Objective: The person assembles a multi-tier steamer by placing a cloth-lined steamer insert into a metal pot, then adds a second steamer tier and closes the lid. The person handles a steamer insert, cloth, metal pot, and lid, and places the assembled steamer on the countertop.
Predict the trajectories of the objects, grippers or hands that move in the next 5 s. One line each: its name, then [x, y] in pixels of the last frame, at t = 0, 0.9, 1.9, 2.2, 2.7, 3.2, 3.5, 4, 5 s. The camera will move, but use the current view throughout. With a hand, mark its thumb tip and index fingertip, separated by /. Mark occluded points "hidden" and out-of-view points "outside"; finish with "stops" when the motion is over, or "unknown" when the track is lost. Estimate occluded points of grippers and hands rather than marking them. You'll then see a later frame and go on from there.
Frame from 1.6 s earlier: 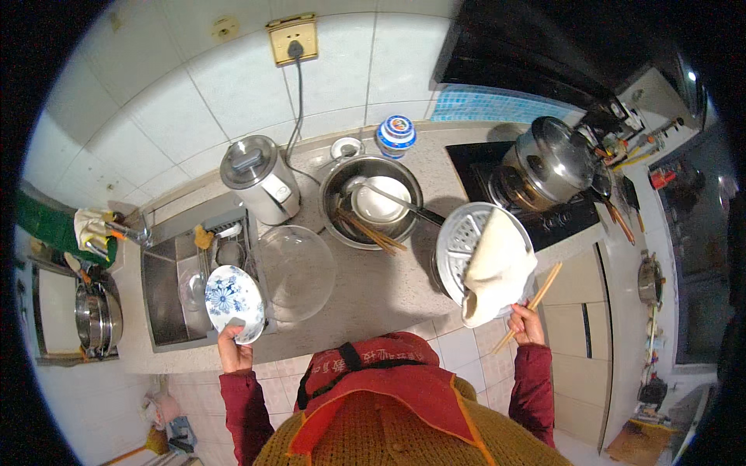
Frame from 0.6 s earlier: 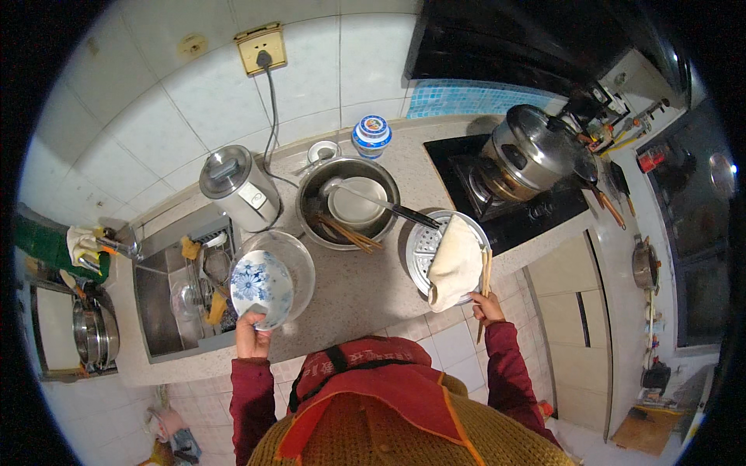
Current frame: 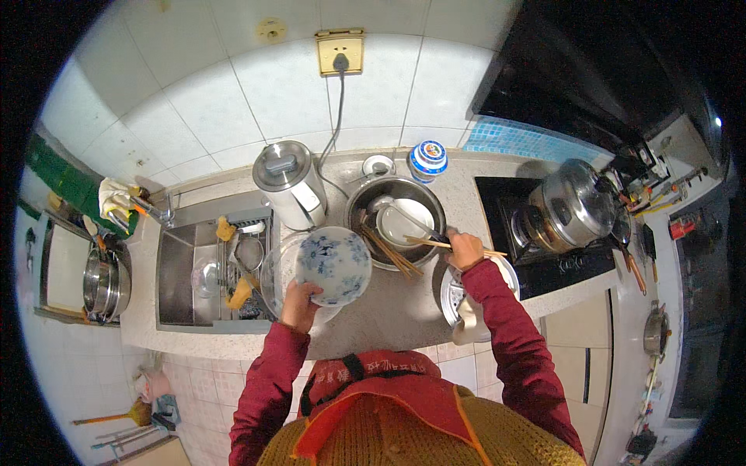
blue floral bowl: [333, 266] [403, 219] stops
pair of wooden chopsticks: [455, 247] [513, 261] [438, 262] [435, 258] [412, 277] [421, 284] [504, 276] [505, 282] [431, 210]
black-handled metal ladle: [414, 221] [481, 221] [402, 232] [411, 231] [398, 251] [392, 249] [405, 264] stops
left hand: [315, 288]/[317, 274] [380, 219]/[372, 217] [367, 258]/[363, 259] [377, 257]/[372, 256] [368, 272]/[368, 270] [361, 281]/[364, 277] [360, 291]/[364, 289] [306, 315]/[315, 324] [295, 332]/[303, 333]
right hand: [448, 255]/[451, 237] [502, 279]/[505, 270] [442, 268]/[445, 253] [447, 254]/[449, 247] [420, 279]/[424, 269] [420, 282]/[425, 270] [501, 279]/[507, 276] [513, 302]/[517, 290] [442, 211]/[438, 207]

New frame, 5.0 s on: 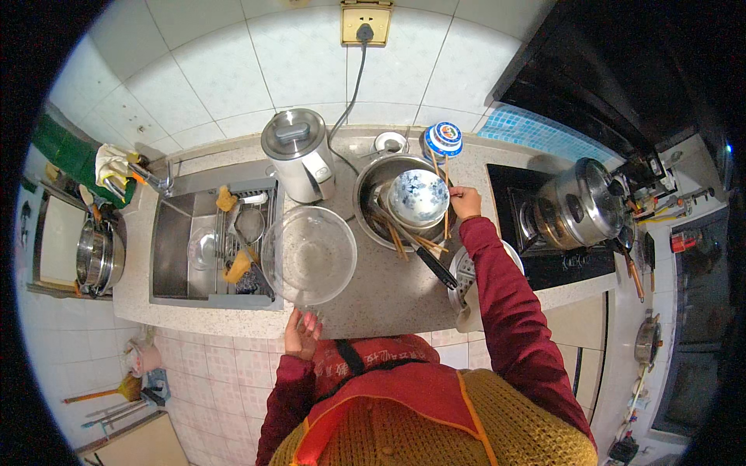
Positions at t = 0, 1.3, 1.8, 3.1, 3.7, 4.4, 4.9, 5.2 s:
clear plastic bowl: [310, 254] [306, 253] [306, 259] [199, 228] [270, 233] [152, 325] [171, 379] [209, 381]
left hand: [294, 309]/[301, 311] [302, 285]/[304, 283] [303, 298]/[294, 289] [148, 327]/[159, 317] [178, 328]/[187, 323] [176, 329]/[184, 323] [171, 327]/[180, 320] [172, 314]/[181, 304]
right hand: [453, 195]/[449, 190] [479, 313]/[505, 286] [439, 316]/[441, 297] [216, 218]/[217, 207] [288, 245]/[290, 229] [171, 362]/[167, 357] [195, 415]/[188, 409] [230, 416]/[221, 409]

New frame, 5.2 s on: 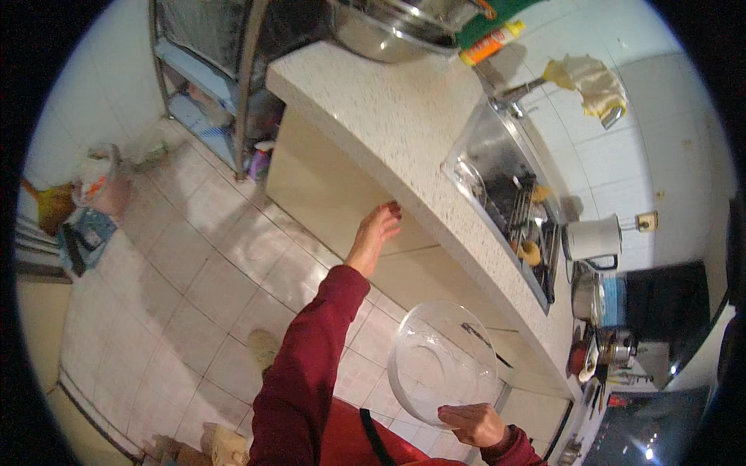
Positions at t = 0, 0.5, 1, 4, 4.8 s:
clear plastic bowl: [443, 363] [416, 346] [419, 362] hidden hidden
beige cabinet door: [330, 186] [345, 201] [361, 232] [207, 184] [300, 250]
left hand: [381, 206]/[393, 206] [396, 199]/[425, 202] [376, 242]/[386, 239] [132, 261]/[112, 231] [486, 410]/[515, 392]
right hand: [455, 425]/[442, 414] [422, 404]/[413, 392] [417, 414]/[414, 404] [329, 259]/[339, 245] [527, 402]/[532, 393]

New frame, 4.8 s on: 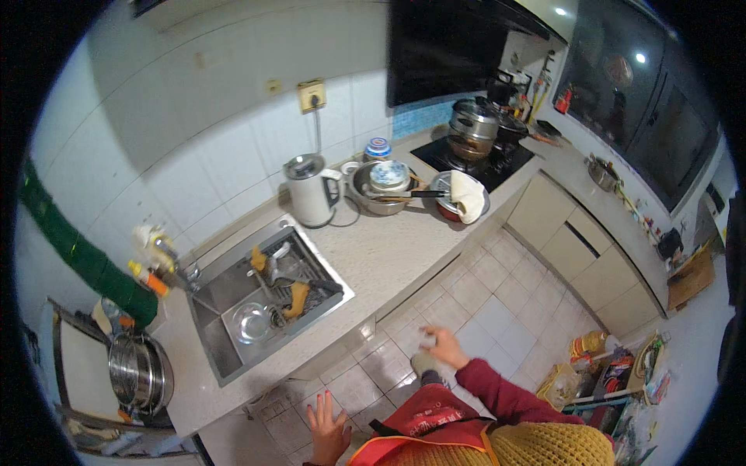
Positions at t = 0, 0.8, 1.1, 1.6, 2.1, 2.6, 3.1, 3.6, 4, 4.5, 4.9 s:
flat perforated steamer insert: [457, 195] [459, 193] [462, 193] [471, 195] [451, 169] [392, 167] [387, 175] stops
white steamer cloth: [467, 196] [467, 206] [471, 206] [486, 204] [467, 172] [405, 169] [400, 175] [389, 175] [395, 170] stops
stainless steel bowl: [448, 211] [448, 211] [448, 211] [448, 211] [448, 211] [448, 211] [448, 211] [448, 211] [448, 211] [464, 209] [465, 246]
left hand: [352, 426]/[347, 407] [448, 218]/[439, 224] [452, 216]/[446, 220] [463, 225]/[457, 223] [447, 199]/[437, 195] [391, 187]/[384, 185] [383, 197]/[378, 196] [377, 200]/[375, 200] [377, 198]/[376, 200] [375, 200]/[370, 202] [450, 275]/[433, 277]
right hand: [423, 344]/[423, 329] [473, 215]/[487, 211] [480, 213]/[486, 210] [496, 212]/[492, 203] [479, 180]/[471, 168] [416, 173]/[415, 162] [409, 181]/[409, 169] [393, 183]/[389, 172] [475, 194]/[483, 184] [485, 223]/[483, 222] [492, 256]/[487, 254]

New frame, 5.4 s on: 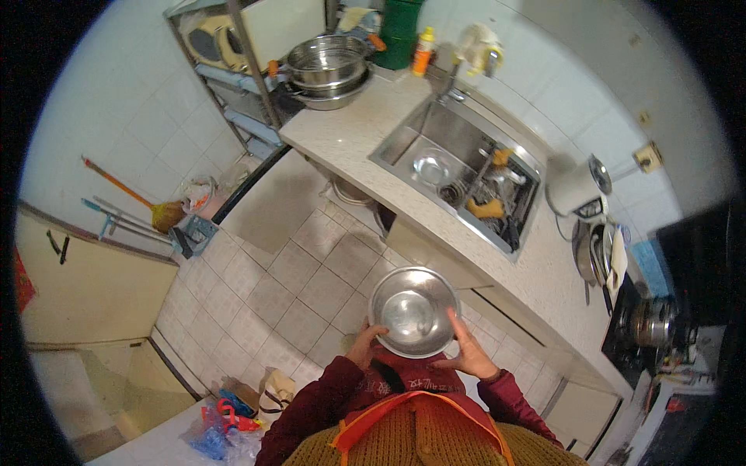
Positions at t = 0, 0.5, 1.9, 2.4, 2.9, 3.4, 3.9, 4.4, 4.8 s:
stainless steel bowl: [414, 311] [283, 190] [330, 173] [331, 174] hidden hidden hidden hidden hidden
steel pot with orange handles: [325, 62] [325, 62] [325, 62] [325, 62] [325, 62] [325, 62] [326, 60] [329, 51] [383, 80]
left hand: [385, 327]/[383, 315] [320, 251]/[321, 260] [335, 241]/[336, 240] [331, 229]/[331, 225] [260, 207]/[251, 190] [247, 201]/[236, 192] [277, 75]/[276, 84] [282, 75]/[281, 73] [326, 99]/[327, 96]
right hand: [436, 361]/[453, 311] [363, 273]/[371, 266] [362, 196]/[368, 193] [368, 203]/[368, 199] [283, 249]/[289, 251] [315, 208]/[317, 199] [350, 72]/[363, 80] [347, 76]/[356, 73] [397, 122]/[401, 122]

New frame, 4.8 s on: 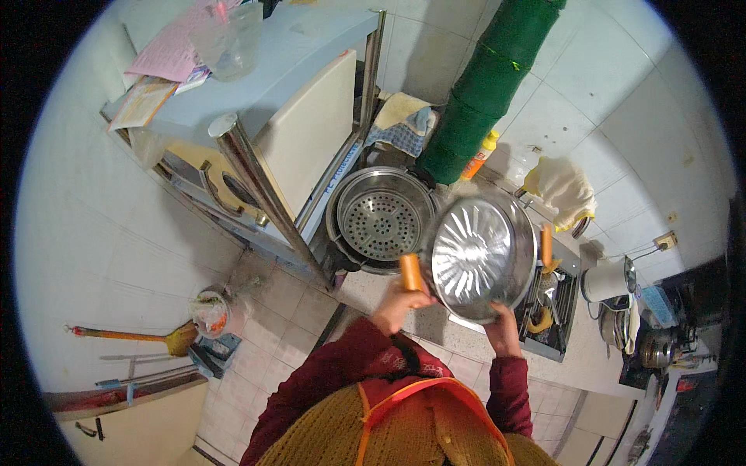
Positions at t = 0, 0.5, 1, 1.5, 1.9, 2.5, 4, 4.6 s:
steel pot with orange handles: [480, 256] [519, 322] [548, 314] [574, 305] [569, 306] [536, 333] [527, 346] [520, 358]
perforated steamer tier with black handles: [384, 218] [384, 218] [384, 218] [384, 218] [384, 218] [385, 213] [414, 216] [393, 214]
left hand: [428, 301]/[424, 291] [481, 332]/[480, 328] [391, 269]/[388, 255] [382, 272]/[380, 254] [379, 265]/[379, 252] [390, 256]/[388, 252] [399, 264]/[402, 260] [387, 251]/[385, 246]
right hand: [495, 304]/[492, 294] [540, 360]/[533, 353] [575, 325]/[580, 316] [585, 304]/[602, 277] [589, 309]/[600, 294] [553, 369]/[546, 364] [539, 384]/[535, 380] [529, 397]/[525, 392]

